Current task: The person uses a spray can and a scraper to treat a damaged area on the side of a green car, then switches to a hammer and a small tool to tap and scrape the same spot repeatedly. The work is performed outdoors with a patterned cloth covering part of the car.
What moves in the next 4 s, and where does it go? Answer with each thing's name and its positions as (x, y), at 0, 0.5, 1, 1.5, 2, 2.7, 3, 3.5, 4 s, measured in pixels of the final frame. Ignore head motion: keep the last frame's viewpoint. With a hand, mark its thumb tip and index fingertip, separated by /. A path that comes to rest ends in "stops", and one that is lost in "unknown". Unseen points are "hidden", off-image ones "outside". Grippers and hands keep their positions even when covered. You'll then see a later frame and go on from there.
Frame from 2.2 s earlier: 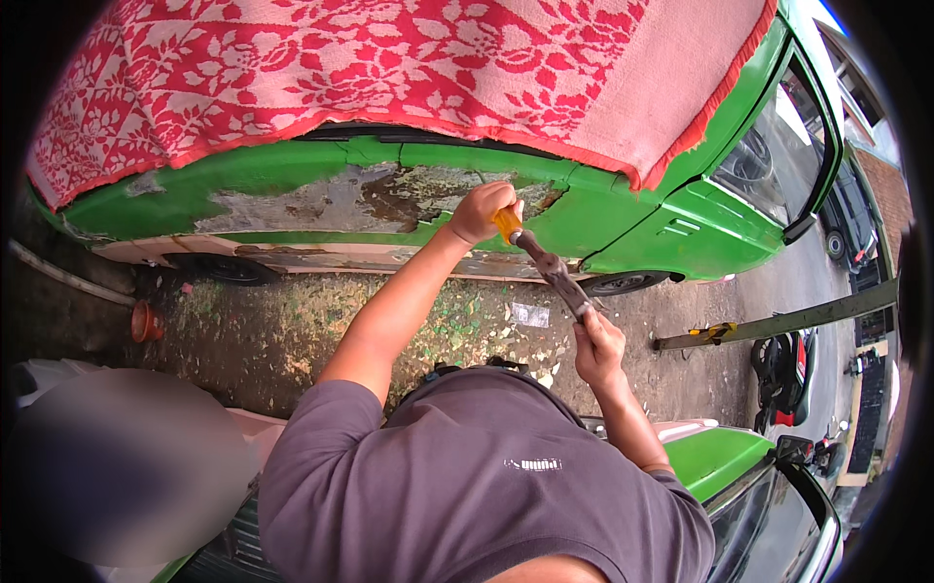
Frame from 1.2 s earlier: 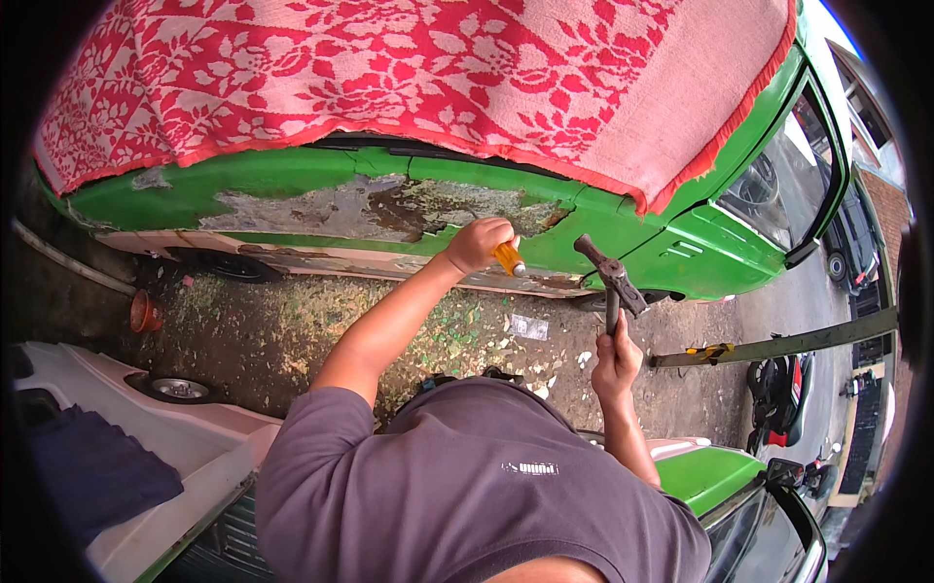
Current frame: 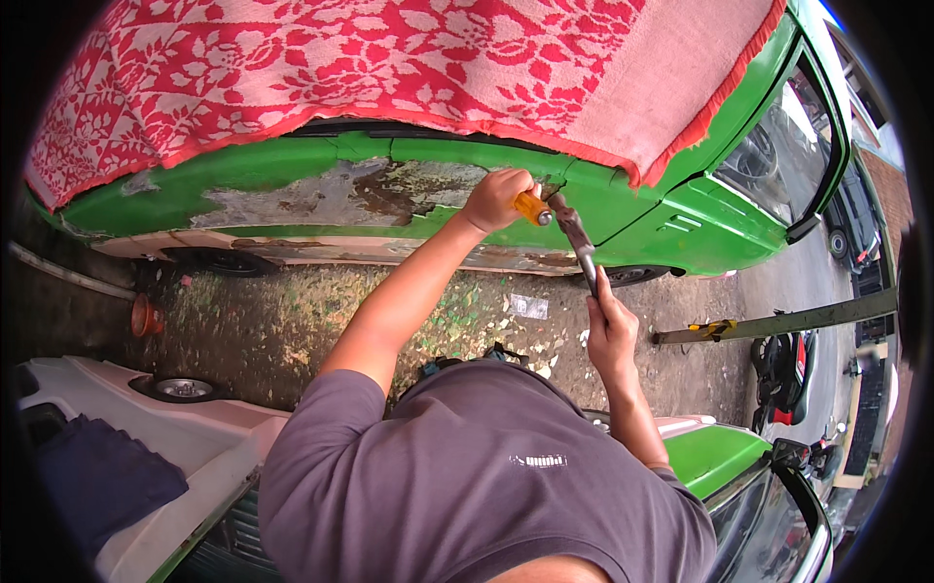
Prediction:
orange-handled chisel: (528, 206) (514, 211) (521, 221) (520, 218) (523, 202) (535, 184) (518, 208) (534, 215) (543, 205)
metal hammer: (584, 254) (645, 272) (627, 250) (623, 254) (616, 278) (630, 232) (634, 234) (642, 235) (654, 260)
right hand: (593, 300)/(602, 266) (617, 321)/(637, 289) (614, 307)/(628, 271) (611, 311)/(624, 277) (597, 317)/(611, 289) (615, 292)/(631, 257) (622, 294)/(639, 259) (631, 296)/(644, 263) (631, 305)/(650, 277)

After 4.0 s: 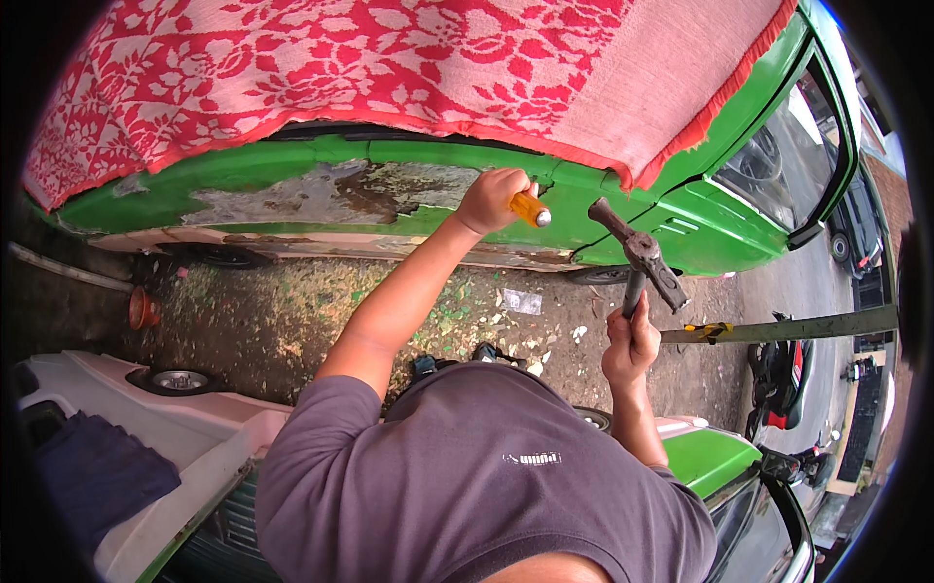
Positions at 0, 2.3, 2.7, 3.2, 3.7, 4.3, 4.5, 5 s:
orange-handled chisel: (524, 207) (513, 216) (521, 225) (543, 223) (548, 206) (559, 199) (562, 190) (559, 186)
metal hammer: (639, 270) (626, 286) (611, 259) (626, 262) (609, 261) (632, 244) (625, 226) (621, 219)
left hand: (536, 191)/(519, 192) (528, 198)/(509, 201) (534, 212)/(517, 211) (559, 209)/(539, 207) (562, 197)/(544, 195) (570, 186)/(552, 186) stops
right hand: (613, 316)/(633, 288) (599, 324)/(612, 292) (605, 318)/(616, 286) (618, 320)/(630, 287) (612, 318)/(625, 284) (631, 303)/(645, 269) (633, 291)/(647, 255) (628, 278)/(638, 245)

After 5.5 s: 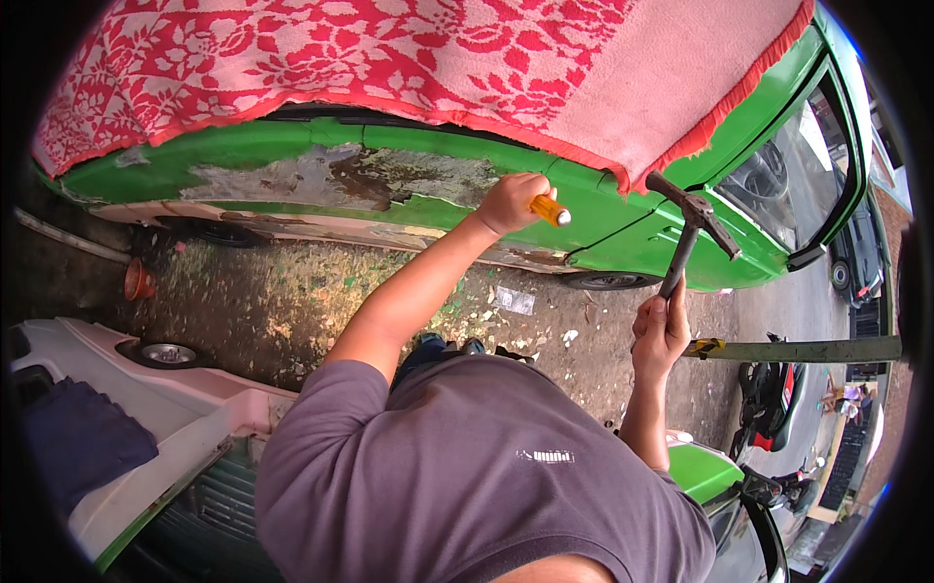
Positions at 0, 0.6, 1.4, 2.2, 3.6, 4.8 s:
orange-handled chisel: (544, 207) (546, 226) (542, 223) (540, 230) (546, 213) (567, 208)
metal hammer: (686, 239) (653, 250) (648, 237) (637, 269) (618, 287) (604, 242)
left hand: (558, 199)/(539, 196) (562, 215)/(543, 209) (556, 205)/(540, 203) (554, 213)/(537, 213) (563, 201)/(542, 200) (575, 203)/(566, 192)
right hand: (652, 299)/(674, 267) (619, 313)/(644, 284) (623, 302)/(643, 269) (618, 330)/(639, 297) (597, 333)/(617, 310) (607, 300)/(618, 265)

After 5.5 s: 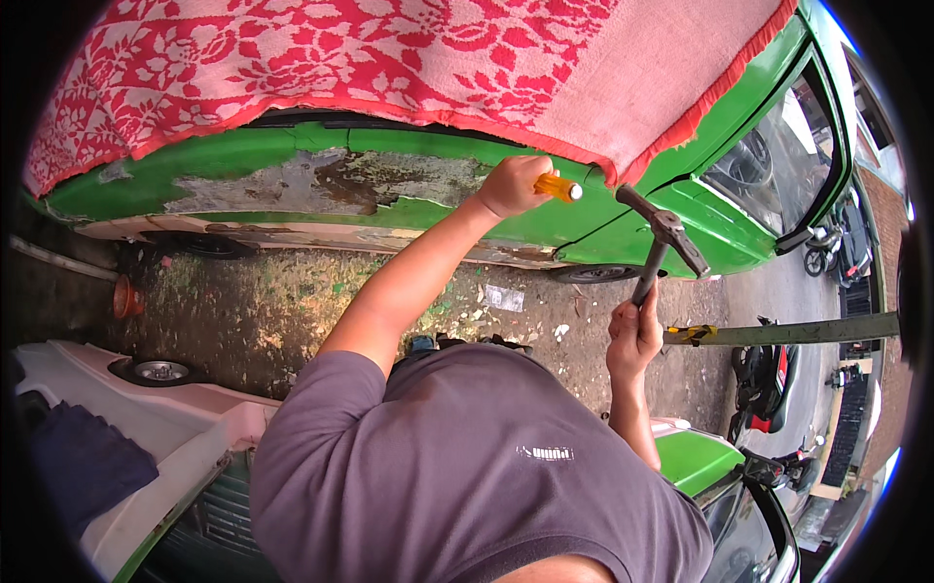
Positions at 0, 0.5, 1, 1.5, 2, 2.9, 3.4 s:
orange-handled chisel: (552, 185) (549, 174) (543, 171) (546, 219) (550, 216) (548, 216) (554, 198)
metal hammer: (658, 249) (675, 232) (657, 210) (655, 221) (646, 243) (640, 245) (653, 258)
left hand: (554, 188)/(544, 177) (555, 178)/(541, 169) (550, 175)/(533, 167) (557, 205)/(539, 205) (561, 205)/(543, 202) (560, 202)/(542, 201) (563, 190)/(546, 188)
right hand: (623, 306)/(646, 274) (639, 292)/(664, 259) (636, 277)/(654, 243) (640, 286)/(656, 254) (630, 307)/(648, 275) (625, 308)/(640, 276) (629, 325)/(652, 292)

